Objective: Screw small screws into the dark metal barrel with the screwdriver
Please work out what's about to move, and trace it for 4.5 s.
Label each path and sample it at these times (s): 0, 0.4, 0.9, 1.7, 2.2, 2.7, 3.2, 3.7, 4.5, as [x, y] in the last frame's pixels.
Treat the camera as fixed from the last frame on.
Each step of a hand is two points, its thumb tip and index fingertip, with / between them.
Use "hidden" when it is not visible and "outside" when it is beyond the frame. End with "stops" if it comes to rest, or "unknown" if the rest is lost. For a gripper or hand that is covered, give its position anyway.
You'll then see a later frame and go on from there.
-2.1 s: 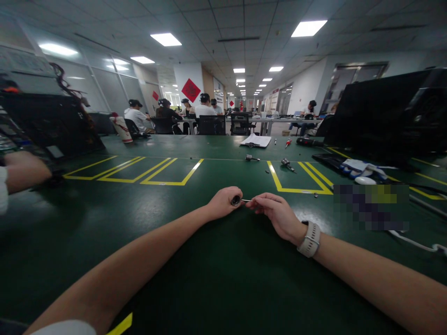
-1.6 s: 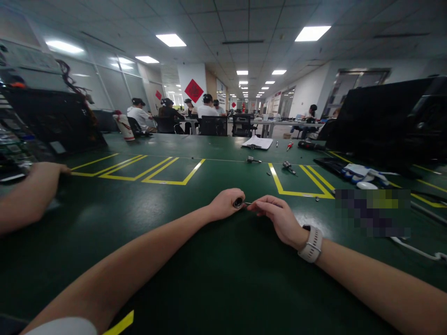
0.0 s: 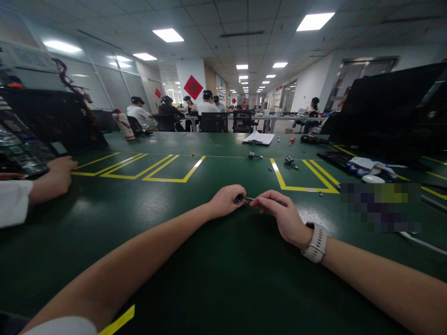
left hand: [246, 202]/[242, 202] [247, 202]/[242, 202] [246, 202]/[242, 201] [244, 200]/[242, 195] [243, 199]/[242, 190] [245, 199]/[242, 194] [242, 199]/[244, 197] stops
right hand: [258, 199]/[256, 203] [260, 197]/[258, 201] [262, 198]/[261, 202] [265, 197]/[265, 202] [267, 195]/[267, 199] [262, 195]/[261, 199] [257, 199]/[256, 201] stops

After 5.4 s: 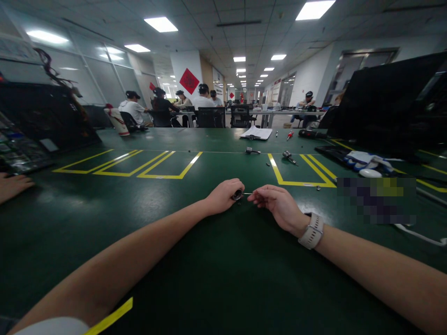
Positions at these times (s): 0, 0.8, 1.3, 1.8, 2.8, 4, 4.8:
dark metal barrel: [237, 195] [237, 195] [237, 192] [236, 190] [234, 185] [232, 189] [232, 189]
left hand: [238, 196]/[242, 196] [237, 196]/[242, 197] [239, 195]/[240, 193] [241, 195]/[240, 191] [238, 191]/[238, 185] [243, 192]/[236, 192] [243, 192]/[236, 192]
right hand: [257, 191]/[257, 194] [258, 192]/[258, 195] [261, 193]/[260, 197] [258, 196]/[258, 201] [256, 195]/[253, 197] [252, 196]/[248, 197] [252, 195]/[249, 198]

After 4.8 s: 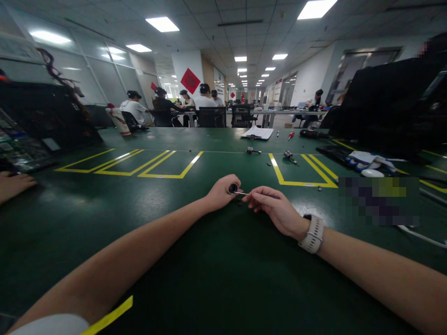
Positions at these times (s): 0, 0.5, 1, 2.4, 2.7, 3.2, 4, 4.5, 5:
dark metal barrel: [233, 189] [234, 190] [235, 192] [223, 178] [214, 170] [227, 191] [251, 222] [250, 221] [253, 229]
purple-handled screwdriver: [256, 195] [259, 195] [259, 198] [237, 196] [249, 233] [296, 219] [292, 222] [304, 246] [300, 264]
left hand: [244, 191]/[236, 192] [240, 192]/[238, 193] [238, 192]/[239, 195] [235, 177]/[225, 179] [228, 168]/[218, 173] [236, 195]/[236, 190] [254, 228]/[257, 211] [254, 229]/[254, 208] [258, 239]/[261, 216]
right hand: [253, 195]/[250, 198] [256, 193]/[253, 196] [255, 195]/[253, 199] [235, 204]/[231, 199] [248, 235]/[236, 243] [285, 225]/[273, 219] [283, 216]/[283, 233] [290, 246]/[286, 255] [284, 266]/[271, 254]

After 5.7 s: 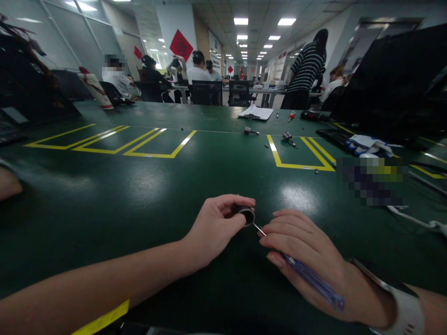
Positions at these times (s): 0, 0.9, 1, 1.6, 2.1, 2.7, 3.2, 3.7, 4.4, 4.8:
dark metal barrel: [245, 216] [245, 212] [245, 212] [248, 209] [249, 214] [245, 218] [245, 217] [246, 219] [245, 206] [247, 208]
purple-handled screwdriver: [291, 261] [295, 212] [297, 217] [304, 248] [292, 250] [288, 264] [289, 264] [283, 273] [294, 212] [293, 235]
small dark screw: [260, 229] [260, 229] [260, 229] [258, 215] hidden hidden hidden hidden hidden hidden
left hand: [251, 217]/[257, 205] [250, 217]/[249, 201] [250, 217]/[249, 201] [253, 216]/[252, 198] [254, 221]/[255, 203] [250, 219]/[254, 208] [251, 219]/[254, 208] [250, 218]/[255, 208] [250, 214]/[244, 195] [253, 213]/[249, 197]
right hand: [275, 260]/[262, 248] [284, 210]/[279, 223] [283, 216]/[279, 230] [288, 247]/[276, 244] [275, 248]/[263, 239] [270, 255]/[261, 248] [271, 255]/[263, 250] [268, 259]/[259, 254] [282, 208]/[280, 222] [277, 233]/[274, 243]

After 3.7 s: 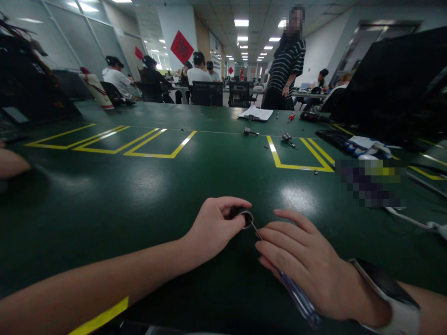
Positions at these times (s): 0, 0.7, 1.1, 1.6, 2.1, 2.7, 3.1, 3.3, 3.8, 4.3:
dark metal barrel: [244, 219] [244, 206] [246, 207] [247, 213] [250, 221] [248, 221] [241, 198] [235, 185] [233, 181] [235, 188]
purple-handled screwdriver: [281, 272] [292, 212] [291, 234] [297, 254] [295, 256] [294, 262] [299, 236] [292, 208] [270, 186] [265, 197]
small dark screw: [259, 234] [259, 234] [256, 230] [251, 213] hidden hidden hidden hidden hidden hidden
left hand: [248, 218]/[254, 208] [249, 213]/[243, 195] [252, 213]/[248, 197] [251, 217]/[254, 199] [252, 220]/[260, 207] [248, 219]/[257, 208] [241, 209]/[247, 187] [239, 196]/[240, 182] [243, 188]/[237, 186] [240, 190]/[237, 190]
right hand: [266, 258]/[257, 253] [280, 208]/[278, 222] [275, 232]/[272, 242] [281, 250]/[269, 244] [276, 249]/[262, 242] [274, 253]/[263, 247] [278, 235]/[266, 229] [272, 209]/[263, 210] [260, 182]/[254, 183] [255, 198]/[252, 198]

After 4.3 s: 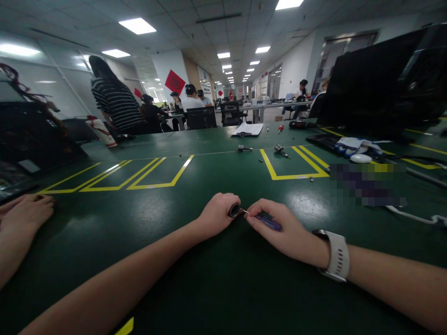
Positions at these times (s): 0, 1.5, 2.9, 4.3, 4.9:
left hand: [239, 211]/[237, 212] [236, 210]/[236, 213] [236, 211]/[236, 212] [231, 207]/[233, 208] [240, 209]/[235, 210]
right hand: [251, 221]/[249, 220] [253, 218]/[249, 216] [257, 210]/[252, 213] [259, 208]/[258, 215] [255, 213]/[255, 220]

